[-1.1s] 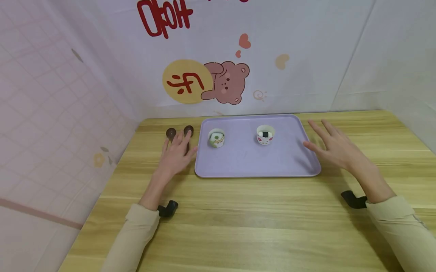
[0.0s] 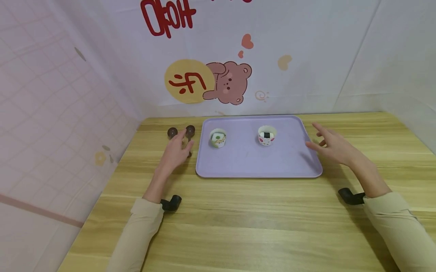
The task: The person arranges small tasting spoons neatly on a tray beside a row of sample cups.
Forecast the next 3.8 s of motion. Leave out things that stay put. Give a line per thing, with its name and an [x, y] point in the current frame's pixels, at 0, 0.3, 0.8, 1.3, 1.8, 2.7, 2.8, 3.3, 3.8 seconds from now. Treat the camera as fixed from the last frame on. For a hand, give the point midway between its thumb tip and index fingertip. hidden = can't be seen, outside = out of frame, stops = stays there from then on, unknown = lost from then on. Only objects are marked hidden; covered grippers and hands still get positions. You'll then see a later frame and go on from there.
right hand: [311, 133] [312, 135] [314, 140] [313, 143] [312, 146] [313, 150] stops

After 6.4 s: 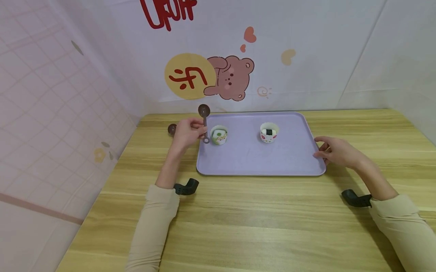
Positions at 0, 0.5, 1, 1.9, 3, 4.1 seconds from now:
brown plastic spoon: [205, 121] [207, 119] [211, 117] [218, 114] [228, 114] [236, 118]
left hand: [205, 126] [208, 125] [212, 122] [220, 120] [229, 119] [238, 122]

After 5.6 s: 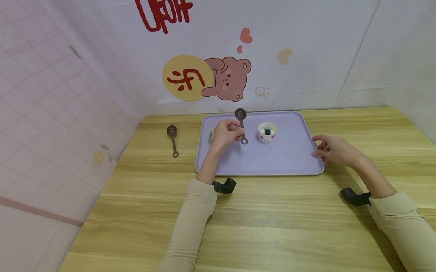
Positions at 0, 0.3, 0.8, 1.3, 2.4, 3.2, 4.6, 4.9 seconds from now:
brown plastic spoon: [242, 124] [242, 125] [244, 128] [244, 131] [244, 135] stops
left hand: [244, 129] [245, 130] [246, 133] [246, 135] [246, 139] [244, 140] [245, 136] [246, 135]

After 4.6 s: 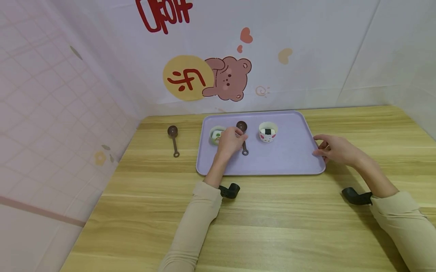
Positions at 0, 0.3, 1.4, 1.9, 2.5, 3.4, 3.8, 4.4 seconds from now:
left hand: [246, 135] [246, 134] [242, 130] [238, 130] [233, 127] [222, 125] [217, 126] [209, 127]

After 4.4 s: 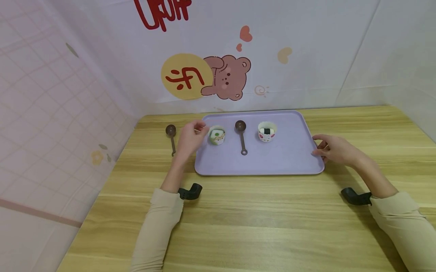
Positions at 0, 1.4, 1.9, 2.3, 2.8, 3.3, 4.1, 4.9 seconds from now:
left hand: [207, 126] [191, 129] [184, 129] [178, 130] [172, 132] [169, 134] [170, 140] [171, 143]

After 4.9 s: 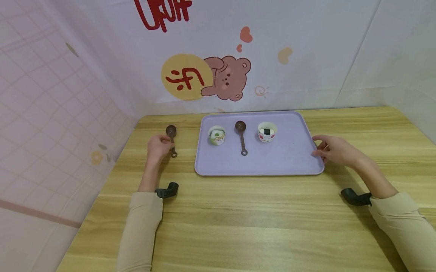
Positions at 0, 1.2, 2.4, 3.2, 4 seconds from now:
brown plastic spoon: [172, 139] [172, 137] [178, 128] [183, 123] [192, 115]
left hand: [171, 143] [173, 142] [179, 134] [184, 128] [194, 121]

